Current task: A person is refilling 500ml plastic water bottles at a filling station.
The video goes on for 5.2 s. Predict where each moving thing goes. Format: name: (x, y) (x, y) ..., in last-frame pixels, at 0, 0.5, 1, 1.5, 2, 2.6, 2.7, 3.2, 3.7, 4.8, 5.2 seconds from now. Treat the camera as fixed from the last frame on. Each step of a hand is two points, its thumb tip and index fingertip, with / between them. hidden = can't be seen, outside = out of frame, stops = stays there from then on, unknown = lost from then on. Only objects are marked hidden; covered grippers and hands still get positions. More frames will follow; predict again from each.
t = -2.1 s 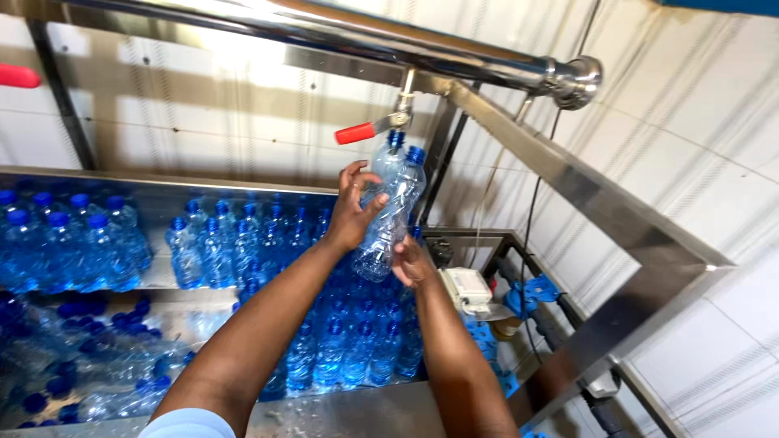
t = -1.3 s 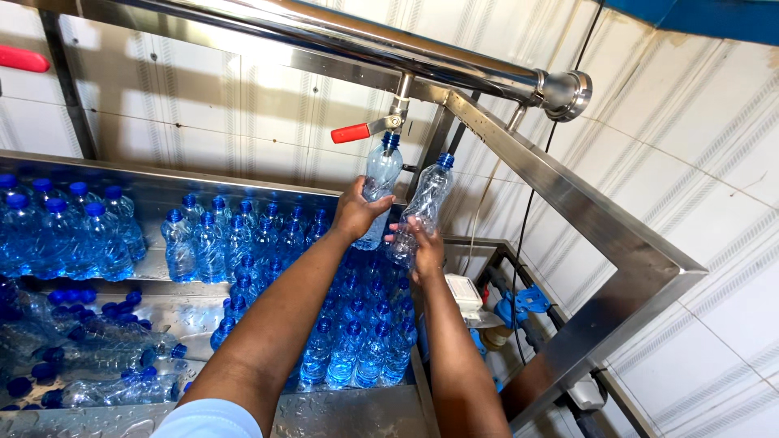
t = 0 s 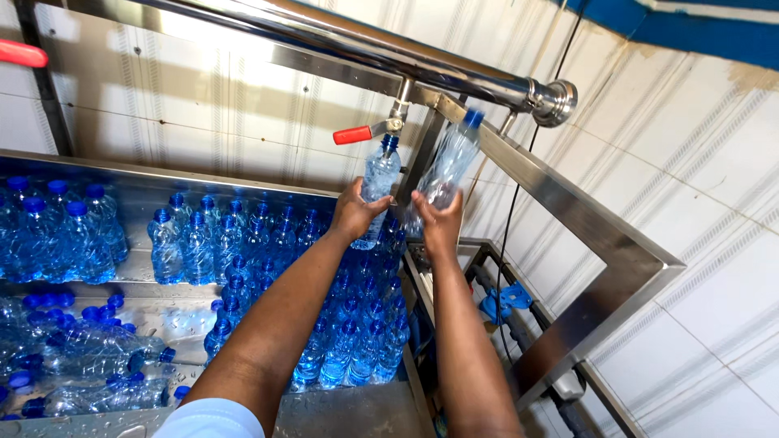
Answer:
clear plastic bottle with blue neck: (379, 189) (377, 188) (342, 194) (200, 257) (215, 293) (219, 292) (220, 292) (201, 288) stops
clear plastic bottle with blue neck: (446, 170) (410, 197) (394, 203) (393, 191) (403, 196) (408, 198) (406, 197) (371, 188) (363, 186) (370, 191) (371, 189)
left hand: (401, 195)/(368, 181) (399, 193)/(378, 185) (357, 213)/(338, 193) (217, 280)/(191, 270) (233, 305)/(216, 293) (238, 303)/(215, 288) (238, 312)/(213, 289) (289, 190)/(269, 167) (344, 199)/(350, 199) (362, 231)/(354, 212) (368, 257)/(348, 219)
right hand: (404, 188)/(454, 187) (386, 225)/(421, 204) (375, 231)/(411, 208) (344, 222)/(370, 214) (362, 227)/(386, 224) (364, 231)/(385, 227) (361, 233)/(383, 231) (325, 229)/(356, 214) (326, 232)/(352, 212) (364, 240)/(365, 208) (354, 234)/(362, 213)

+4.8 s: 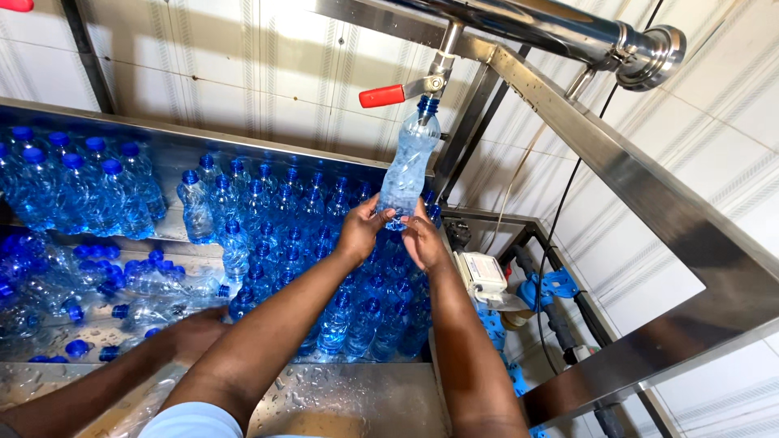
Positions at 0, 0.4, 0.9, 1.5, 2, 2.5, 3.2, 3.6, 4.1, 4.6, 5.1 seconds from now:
clear plastic bottle with blue neck: (409, 164) (411, 162) (415, 165) (417, 207) (388, 361) (385, 380) (380, 378) (379, 379) (374, 368) (251, 357) (248, 325)
red valve lever handle: (382, 96) (382, 96) (382, 96) (391, 73) hidden hidden hidden hidden hidden (405, 78) (405, 78)
left hand: (399, 208)/(391, 187) (403, 235)/(384, 193) (376, 180)/(366, 148) (367, 66)/(363, 64) (461, 340)/(446, 308) (465, 367)/(450, 327) (456, 327)/(444, 326) (448, 356)/(431, 343) (382, 371)/(393, 329) (261, 380)/(257, 325) (246, 345)/(252, 317)
right hand: (399, 218)/(403, 183) (389, 210)/(400, 188) (376, 209)/(405, 180) (386, 242)/(417, 214) (361, 392)/(389, 352) (365, 402)/(378, 377) (346, 401)/(398, 369) (355, 402)/(388, 369) (358, 400)/(369, 366) (266, 353)/(265, 316) (250, 316)/(244, 307)

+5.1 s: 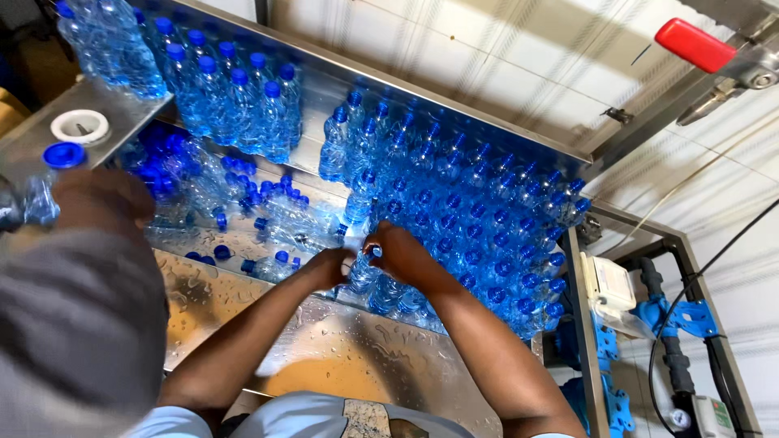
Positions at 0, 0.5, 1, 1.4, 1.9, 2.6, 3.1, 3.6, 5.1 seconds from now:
clear plastic bottle with blue neck: (363, 270) (363, 276) (380, 278) stops
clear plastic bottle with blue neck: (280, 268) (280, 268) (313, 241) (524, 206) (599, 181) (600, 156) (627, 148) (626, 148) (616, 146)
red valve lever handle: (696, 45) (696, 45) (696, 45) (696, 45) (678, 37) (638, 100) stops
left hand: (350, 283)/(358, 258) (334, 293)/(332, 285) (323, 258)/(335, 229) (503, 265)/(532, 258) (676, 90)/(755, 13) (637, 111)/(646, 79) (647, 105)/(641, 110) (633, 104)/(641, 108) (634, 102)/(640, 104)
right hand: (369, 264)/(364, 253) (374, 265)/(365, 257) (370, 237)/(377, 219) (508, 262)/(514, 208) (556, 221)/(598, 191) (550, 191)/(597, 164) (571, 180)/(625, 162) (578, 179)/(591, 177) (561, 174)/(617, 166)

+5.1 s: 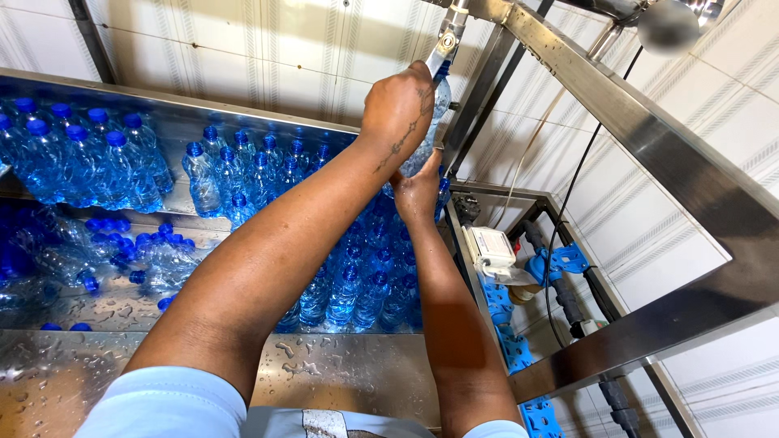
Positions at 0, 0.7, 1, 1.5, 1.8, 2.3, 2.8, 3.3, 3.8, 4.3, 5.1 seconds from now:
clear plastic bottle with blue neck: (425, 128) (426, 121) (420, 132) (412, 261) (387, 343) (385, 355) (380, 359) (385, 355) (383, 352) (390, 352) (414, 200)
red valve lever handle: (409, 88) (404, 84) (398, 77) (398, 45) hidden hidden hidden hidden hidden hidden (397, 40)
left hand: (411, 89)/(415, 89) (408, 88)/(414, 89) (398, 85)/(407, 80) (491, 210)/(468, 165) (454, 324)/(445, 292) (457, 335)/(445, 301) (459, 331)/(445, 300) (454, 321)/(436, 297) (456, 318)/(446, 295) (455, 316)/(440, 292) (429, 71)/(449, 8)
right hand: (387, 160)/(436, 144) (386, 155)/(437, 141) (388, 161)/(431, 151) (366, 283)/(419, 257) (360, 360)/(393, 326) (353, 361)/(381, 357) (368, 357)/(377, 356) (357, 375)/(380, 356) (369, 390)/(384, 353) (364, 386)/(388, 357) (388, 237)/(416, 205)

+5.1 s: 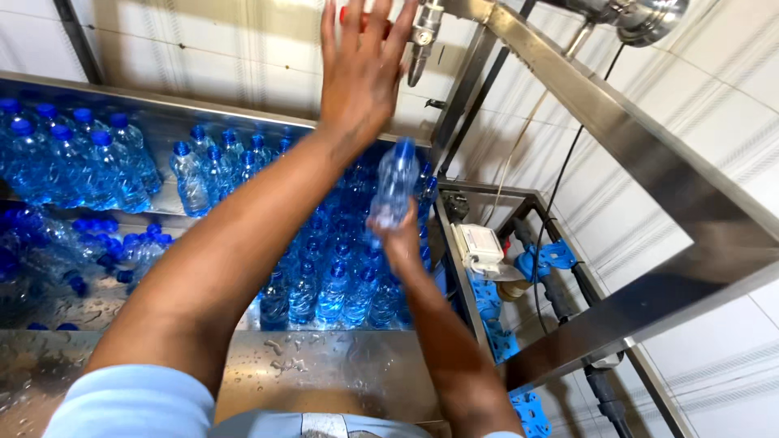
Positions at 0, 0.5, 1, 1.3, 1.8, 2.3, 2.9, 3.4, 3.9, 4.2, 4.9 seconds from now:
clear plastic bottle with blue neck: (394, 186) (398, 137) (397, 137) (358, 148) (237, 245) (250, 291) hidden hidden hidden hidden hidden
clear plastic bottle with blue neck: hidden hidden hidden hidden hidden hidden (214, 298) (224, 251) (371, 180) (412, 137) (411, 120)
clear plastic bottle with blue neck: hidden hidden hidden hidden hidden hidden (189, 267) (154, 225) (301, 88) (405, 27) (389, 73)
red valve lever handle: (363, 22) (355, 30) (361, 25) (361, 25) (361, 25) (361, 25) (361, 25) (361, 25) (361, 25) (378, 29) (386, 78)
left hand: (400, 56)/outside (375, 48)/(389, 18) (364, 43)/(394, 3) (347, 112)/(334, 80) (249, 272)/(230, 245) (212, 285)/(218, 265) (192, 310)/(213, 271) (176, 266)/(188, 237) (299, 155)/(305, 107) (399, 101)/(370, 7) (405, 144)/(381, 80)
right hand: (369, 222)/(397, 192) (369, 174)/(402, 152) (365, 174)/(400, 153) (320, 180)/(360, 151) (235, 264)/(229, 211) (259, 282)/(252, 280) (213, 257)/(216, 244) (224, 238)/(223, 223) (359, 211)/(385, 184) (389, 169)/(413, 159) (391, 148)/(399, 134)

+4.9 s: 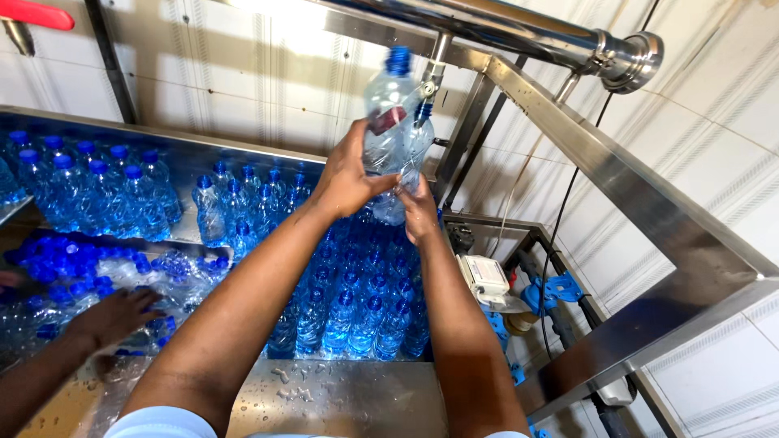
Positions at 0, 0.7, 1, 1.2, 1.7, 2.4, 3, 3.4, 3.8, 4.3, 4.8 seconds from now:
clear plastic bottle with blue neck: (413, 156) (415, 154) (414, 160) (412, 165) (416, 162) (414, 161) (415, 161) (414, 161) (413, 165) (392, 170) (249, 250)
clear plastic bottle with blue neck: (389, 116) (421, 201) (434, 205) (441, 199) (439, 192) (439, 186) (438, 188) (438, 189) (441, 180) (428, 180) (428, 170)
left hand: (404, 177)/(383, 121) (425, 179)/(397, 155) (431, 180)/(408, 157) (430, 181)/(407, 158) (425, 179)/(407, 159) (423, 176)/(407, 159) (425, 176)/(407, 159) (428, 176)/(405, 157) (430, 175)/(409, 159) (391, 195)/(375, 175) (256, 259)/(229, 248)
right hand: (393, 181)/(401, 168) (412, 215)/(407, 207) (421, 209)/(427, 200) (409, 200)/(428, 197) (398, 203)/(430, 190) (399, 208)/(430, 187) (398, 212)/(429, 193) (398, 216)/(436, 195) (418, 206)/(455, 182) (407, 204)/(442, 178) (375, 185)/(430, 179)

